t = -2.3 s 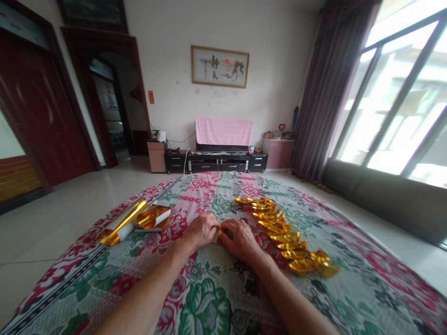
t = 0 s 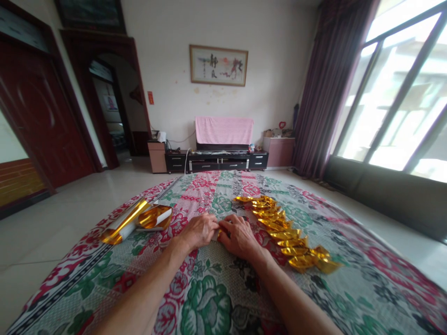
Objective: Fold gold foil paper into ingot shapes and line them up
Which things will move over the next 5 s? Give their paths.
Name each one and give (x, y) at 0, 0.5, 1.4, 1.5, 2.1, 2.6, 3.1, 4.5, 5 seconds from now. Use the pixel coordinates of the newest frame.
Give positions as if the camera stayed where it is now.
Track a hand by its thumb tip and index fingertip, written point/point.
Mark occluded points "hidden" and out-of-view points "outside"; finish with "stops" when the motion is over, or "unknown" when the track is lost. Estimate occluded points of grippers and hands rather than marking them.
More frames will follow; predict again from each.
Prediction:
left hand: (215, 230)/(219, 233) (211, 233)/(217, 237) (210, 231)/(220, 230) (210, 231)/(220, 230) (204, 232)/(216, 233) (204, 238)/(215, 234) (211, 236)/(215, 237) stops

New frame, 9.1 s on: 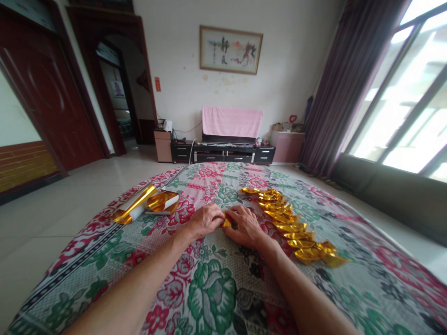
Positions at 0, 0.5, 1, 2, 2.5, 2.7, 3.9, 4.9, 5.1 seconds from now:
left hand: (222, 220)/(225, 222) (222, 220)/(225, 219) (222, 221)/(224, 225) (221, 224)/(224, 223) (223, 225)/(225, 223) (223, 225)/(225, 223) (217, 218)/(223, 218) (212, 215)/(221, 215) (216, 218)/(222, 218)

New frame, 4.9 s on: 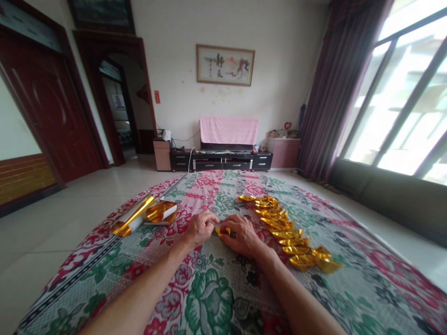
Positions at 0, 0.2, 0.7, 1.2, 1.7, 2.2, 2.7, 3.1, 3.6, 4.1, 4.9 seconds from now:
left hand: (209, 224)/(218, 224) (213, 226)/(219, 227) (223, 238)/(225, 239) (219, 234)/(225, 238) (214, 235)/(223, 237) (222, 239)/(224, 239) (226, 237)/(225, 239) (223, 233)/(222, 236) (214, 233)/(222, 237) stops
right hand: (223, 237)/(222, 232) (225, 234)/(221, 232) (232, 233)/(222, 233) (232, 235)/(222, 234) (231, 237)/(221, 233) (234, 237)/(221, 232) (235, 236)/(222, 232) (234, 237)/(224, 231) (230, 234)/(225, 236) stops

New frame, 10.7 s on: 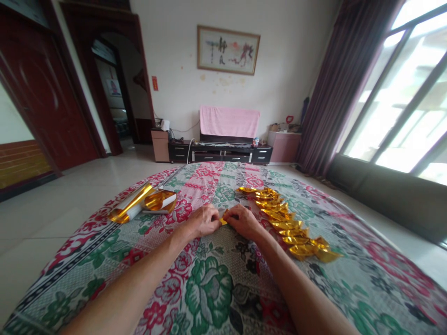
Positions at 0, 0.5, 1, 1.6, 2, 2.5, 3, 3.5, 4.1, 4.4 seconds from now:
left hand: (219, 222)/(216, 224) (218, 221)/(216, 224) (215, 222)/(218, 223) (211, 215)/(217, 216) (218, 219)/(224, 219) (223, 218)/(224, 222) (219, 217)/(219, 221) (217, 217)/(221, 220) (222, 221)/(228, 225) (222, 222)/(226, 226)
right hand: (229, 218)/(224, 221) (226, 220)/(225, 218) (228, 218)/(225, 209) (233, 212)/(229, 208) (233, 212)/(231, 210) (238, 216)/(231, 218) (237, 219)/(228, 220) (230, 223)/(227, 223) (237, 217)/(227, 218) (232, 218)/(228, 220)

